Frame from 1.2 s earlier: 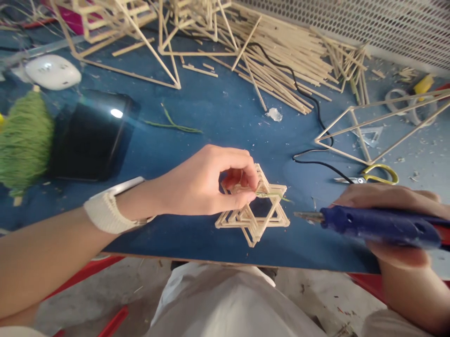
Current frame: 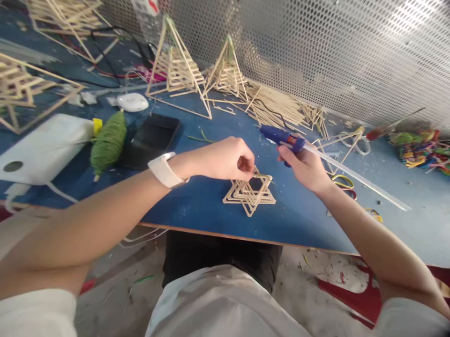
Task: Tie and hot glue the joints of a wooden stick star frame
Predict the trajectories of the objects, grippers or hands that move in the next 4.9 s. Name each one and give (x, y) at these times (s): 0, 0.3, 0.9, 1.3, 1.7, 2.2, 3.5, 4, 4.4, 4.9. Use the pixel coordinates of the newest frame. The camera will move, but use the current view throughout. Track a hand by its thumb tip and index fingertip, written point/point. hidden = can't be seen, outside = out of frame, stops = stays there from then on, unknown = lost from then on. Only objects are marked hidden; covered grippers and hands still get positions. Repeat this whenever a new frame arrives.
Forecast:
blue hot glue gun: (281, 139) (252, 122) (253, 132) (245, 145) (252, 147) (257, 131) (301, 138) stops
short green twine piece: (201, 139) (208, 141) (219, 144) hidden hidden hidden (216, 149) hidden hidden hidden
open wooden stick pyramid frame: (341, 150) (341, 150) (341, 150) (341, 150) (341, 150) hidden (354, 152) stops
left hand: (249, 177)/(248, 178) (231, 157)/(227, 161) (208, 140)/(208, 142) (219, 137)/(225, 138) (237, 145)/(246, 141) (251, 133)/(256, 126) (209, 143)/(216, 143) (236, 158)/(245, 160) (229, 165)/(247, 165) (213, 152)/(231, 153)
right hand: (279, 146)/(279, 148) (249, 128)/(254, 131) (271, 150)/(277, 141) (276, 170)/(264, 159) (286, 147)/(279, 132) unknown

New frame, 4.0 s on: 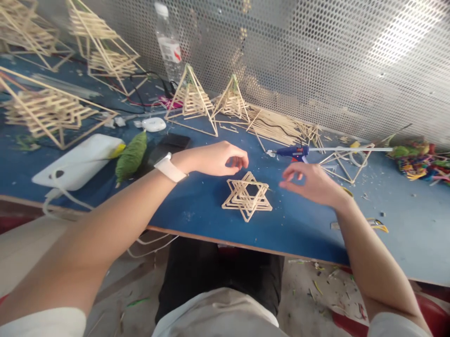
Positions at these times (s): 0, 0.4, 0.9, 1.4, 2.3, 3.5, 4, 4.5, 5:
short green twine piece: hidden hidden hidden (219, 166) (242, 155) (227, 130) (235, 129) (226, 139) (217, 148)
left hand: (237, 169)/(245, 170) (230, 176)/(247, 175) (217, 164)/(233, 165) (216, 164)/(218, 166) (253, 151)/(251, 148) (234, 116)/(229, 116) (237, 121)/(230, 113) (228, 113)/(223, 107) (215, 141)/(228, 140)
right hand: (282, 182)/(287, 181) (266, 187)/(261, 185) (260, 171)/(255, 171) (250, 171)/(242, 172) (242, 164)/(253, 151) (227, 128)/(239, 122) (239, 134)/(237, 130) (259, 117)/(263, 124) (285, 157)/(285, 156)

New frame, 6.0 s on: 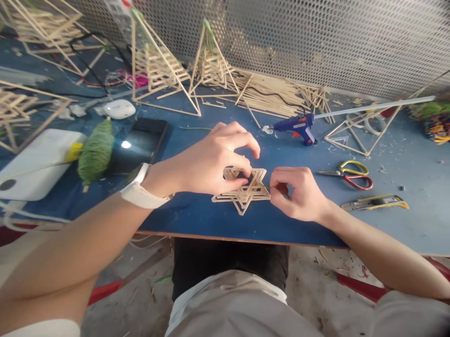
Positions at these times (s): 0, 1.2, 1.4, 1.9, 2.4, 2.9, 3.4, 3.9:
wooden stick star frame: (243, 187) (252, 180) stops
left hand: (246, 175)/(242, 180) (247, 182)/(243, 185) (247, 179)/(245, 181) (251, 174)/(246, 179) (244, 170)/(248, 174) (238, 177)/(254, 174) (240, 183)/(264, 177) (241, 182)/(260, 183)
right hand: (275, 193)/(282, 198) (270, 192)/(282, 200) (270, 193)/(281, 202) (264, 190)/(273, 198) (261, 187)/(266, 196) stops

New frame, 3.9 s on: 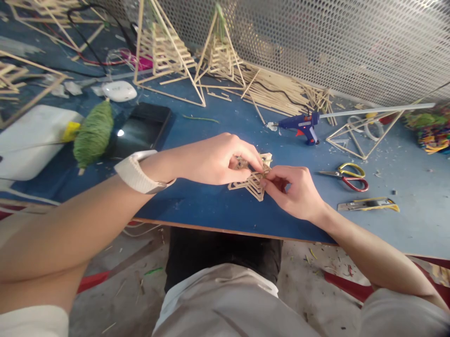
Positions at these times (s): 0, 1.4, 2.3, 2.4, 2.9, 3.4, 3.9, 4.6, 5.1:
wooden stick star frame: (253, 175) (255, 183) (256, 185) (256, 185) (254, 186) (255, 187) stops
left hand: (246, 175)/(264, 178) (266, 179)/(267, 167) (262, 182)/(278, 150) (262, 183)/(278, 150) (265, 183)/(277, 151) (272, 185)/(278, 149) (269, 186)/(278, 151) (264, 182)/(263, 176) (264, 179)/(263, 176)
right hand: (262, 183)/(268, 192) (276, 181)/(264, 183) (270, 170)/(269, 168) (269, 170)/(273, 164) (265, 184)/(266, 172) (262, 179)/(266, 174) (264, 179)/(271, 174) (268, 180)/(269, 179) (269, 180)/(270, 177)

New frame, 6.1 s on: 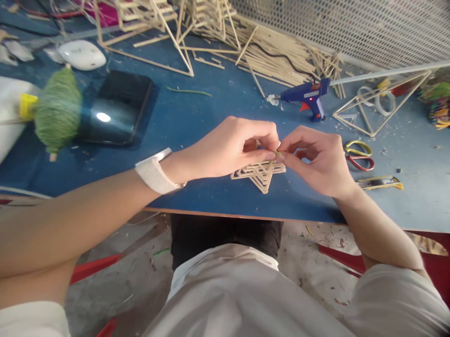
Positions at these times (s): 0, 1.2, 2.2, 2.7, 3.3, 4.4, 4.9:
right hand: (273, 158)/(279, 156) (269, 160)/(277, 157) (265, 162)/(276, 160) (271, 158)/(274, 157) (273, 160)/(286, 150) stops

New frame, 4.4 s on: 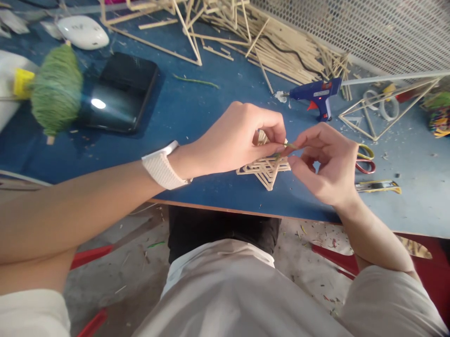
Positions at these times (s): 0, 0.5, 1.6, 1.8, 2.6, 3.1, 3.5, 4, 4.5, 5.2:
left hand: (286, 150)/(278, 149) (287, 149)/(277, 148) (289, 159)/(281, 158) (287, 159)/(283, 157) (283, 158)/(279, 161) (283, 159)/(285, 159) (282, 159)/(277, 157) (279, 155)/(280, 157) (281, 156)/(280, 156) (279, 159)/(276, 161)
right hand: (285, 160)/(297, 153) (281, 155)/(296, 150) (285, 157)/(292, 151) (283, 155)/(293, 151) (285, 154)/(293, 151) (286, 153)/(295, 151) (284, 156)/(294, 152) (283, 156)/(295, 146) (280, 161)/(294, 149) (287, 162)/(289, 158)

